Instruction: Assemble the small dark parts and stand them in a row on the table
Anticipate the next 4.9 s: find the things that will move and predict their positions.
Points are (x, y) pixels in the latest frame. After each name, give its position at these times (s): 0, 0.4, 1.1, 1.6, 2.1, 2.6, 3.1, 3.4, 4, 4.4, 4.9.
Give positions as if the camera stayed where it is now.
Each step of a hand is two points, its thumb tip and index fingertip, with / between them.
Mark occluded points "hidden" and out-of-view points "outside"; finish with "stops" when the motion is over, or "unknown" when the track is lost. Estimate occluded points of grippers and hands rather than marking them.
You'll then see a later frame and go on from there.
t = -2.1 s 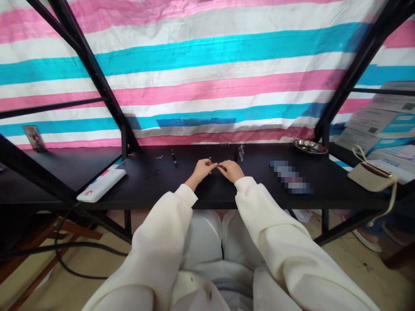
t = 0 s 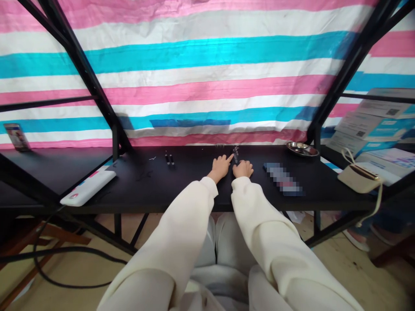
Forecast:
small black cylinder with silver tip: hidden hidden (222, 163) (217, 164) (215, 165) (209, 166) (184, 159) (177, 159) stops
left hand: (229, 164)/(233, 155) (217, 159)/(217, 157) (203, 162)/(202, 161) (205, 163)/(205, 162) (209, 166)/(208, 164) (211, 165)/(209, 166) (188, 162)/(186, 164) (179, 163)/(176, 164) (200, 164)/(197, 163) (227, 163)/(231, 152) (228, 160)/(228, 159)
right hand: (236, 166)/(239, 163) (235, 164)/(237, 162) (225, 165)/(225, 165) (220, 166)/(220, 167) (220, 166)/(219, 167) (213, 167)/(214, 168) (213, 168)/(212, 167) (214, 168)/(212, 168) (239, 161)/(240, 159) (234, 160)/(236, 160) (233, 161)/(236, 160)

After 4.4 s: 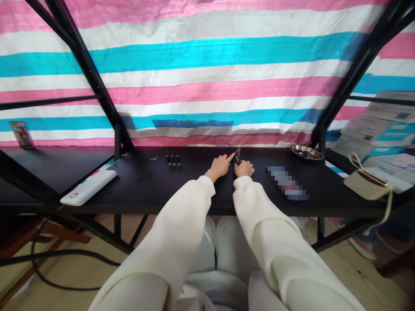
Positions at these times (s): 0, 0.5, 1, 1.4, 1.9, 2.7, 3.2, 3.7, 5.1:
small black cylinder with silver tip: hidden hidden hidden (222, 164) (218, 167) (214, 167) (189, 158) (183, 159) (184, 160)
left hand: (229, 164)/(234, 153) (230, 162)/(230, 161) (208, 165)/(208, 164) (207, 163)/(206, 163) (209, 164)/(208, 163) (215, 167)/(213, 168) (194, 162)/(192, 164) (186, 163)/(182, 164) (232, 164)/(235, 151)
right hand: (236, 162)/(238, 162) (235, 163)/(238, 162) (236, 162)/(238, 162) (224, 168)/(225, 169) (223, 169)/(223, 169) (216, 168)/(217, 169) (216, 169)/(214, 167) (217, 168)/(215, 167) (236, 161)/(238, 160)

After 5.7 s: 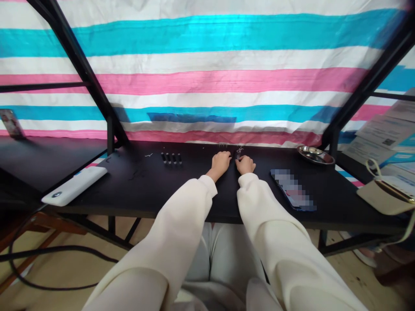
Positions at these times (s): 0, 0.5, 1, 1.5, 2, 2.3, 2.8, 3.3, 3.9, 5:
small black cylinder with silver tip: hidden (229, 161) (213, 166) (211, 166) (210, 167) (209, 170) (205, 169) (186, 160) stops
left hand: (230, 158)/(231, 157) (207, 163)/(206, 162) (203, 162)/(202, 161) (203, 163)/(203, 161) (207, 164)/(208, 162) (204, 161)/(205, 160) (210, 166)/(208, 168) (191, 162)/(189, 163) (196, 167)/(194, 170) (210, 172)/(208, 177)
right hand: (237, 160)/(238, 160) (229, 166)/(230, 166) (216, 169)/(217, 170) (216, 169)/(217, 169) (216, 168)/(216, 168) (212, 167)/(212, 167) (209, 167)/(210, 169) (211, 169)/(209, 168) (227, 168)/(229, 166) (231, 158)/(233, 157)

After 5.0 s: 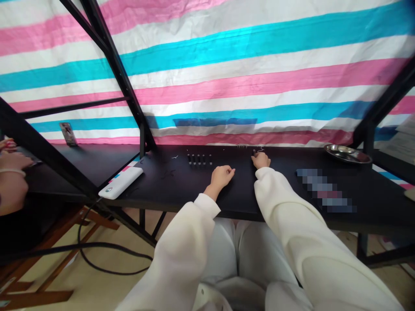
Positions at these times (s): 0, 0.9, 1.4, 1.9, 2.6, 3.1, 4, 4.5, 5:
small black cylinder with silver tip: hidden (237, 165) (236, 165) (236, 165) (235, 166) (235, 167) (237, 161) (217, 160) (216, 160)
left hand: (234, 170)/(232, 175) (227, 163)/(228, 160) (230, 163)/(229, 160) (229, 163)/(228, 162) (231, 162)/(229, 163) (232, 164)/(229, 167) (206, 157)/(210, 161) (204, 161)/(208, 163) (205, 161)/(208, 163)
right hand: (252, 157)/(254, 156) (235, 169)/(234, 170) (238, 169)/(238, 168) (239, 166)/(238, 167) (237, 167)/(236, 166) (236, 169)/(235, 165) (233, 163)/(233, 164) (216, 163)/(217, 164) (214, 164)/(217, 162)

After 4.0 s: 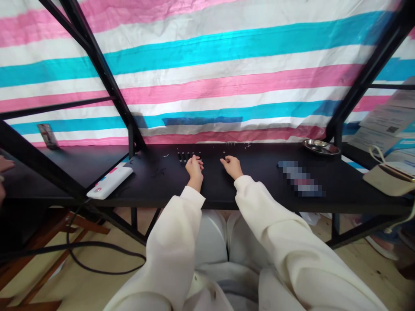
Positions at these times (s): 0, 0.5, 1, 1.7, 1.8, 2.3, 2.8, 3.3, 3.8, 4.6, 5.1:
small black cylinder with silver tip: (224, 157) (207, 157) (206, 158) (207, 156) (207, 156) (207, 156) (207, 156) (207, 156) (207, 156) (206, 152) (220, 159)
left hand: (195, 155)/(199, 159) (194, 159)/(197, 161) (194, 159)/(198, 161) (223, 172)/(224, 168) (223, 173)/(225, 168) (222, 172)/(225, 168) (222, 172)/(225, 169) (222, 172)/(225, 169) (214, 164)/(215, 161) (209, 159)/(204, 149) (215, 159)/(215, 157)
right hand: (221, 160)/(222, 161) (206, 161)/(207, 162) (204, 162)/(207, 160) (235, 166)/(236, 163) (249, 161)/(253, 155) (262, 160)/(269, 152) (243, 167)/(242, 162) stops

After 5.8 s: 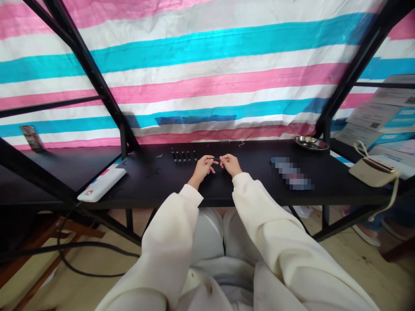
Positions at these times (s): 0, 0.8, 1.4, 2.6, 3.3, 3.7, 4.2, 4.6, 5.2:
left hand: (213, 159)/(213, 159) (211, 157)/(212, 166) (208, 155)/(209, 165) (217, 160)/(213, 163) (216, 160)/(213, 166) stops
right hand: (218, 156)/(221, 160) (218, 157)/(220, 161) (220, 158)/(221, 158) (215, 168)/(216, 168) (237, 149)/(237, 149) (239, 149)/(239, 148) (243, 152)/(241, 152) (242, 157)/(242, 155) (235, 160)/(234, 160)

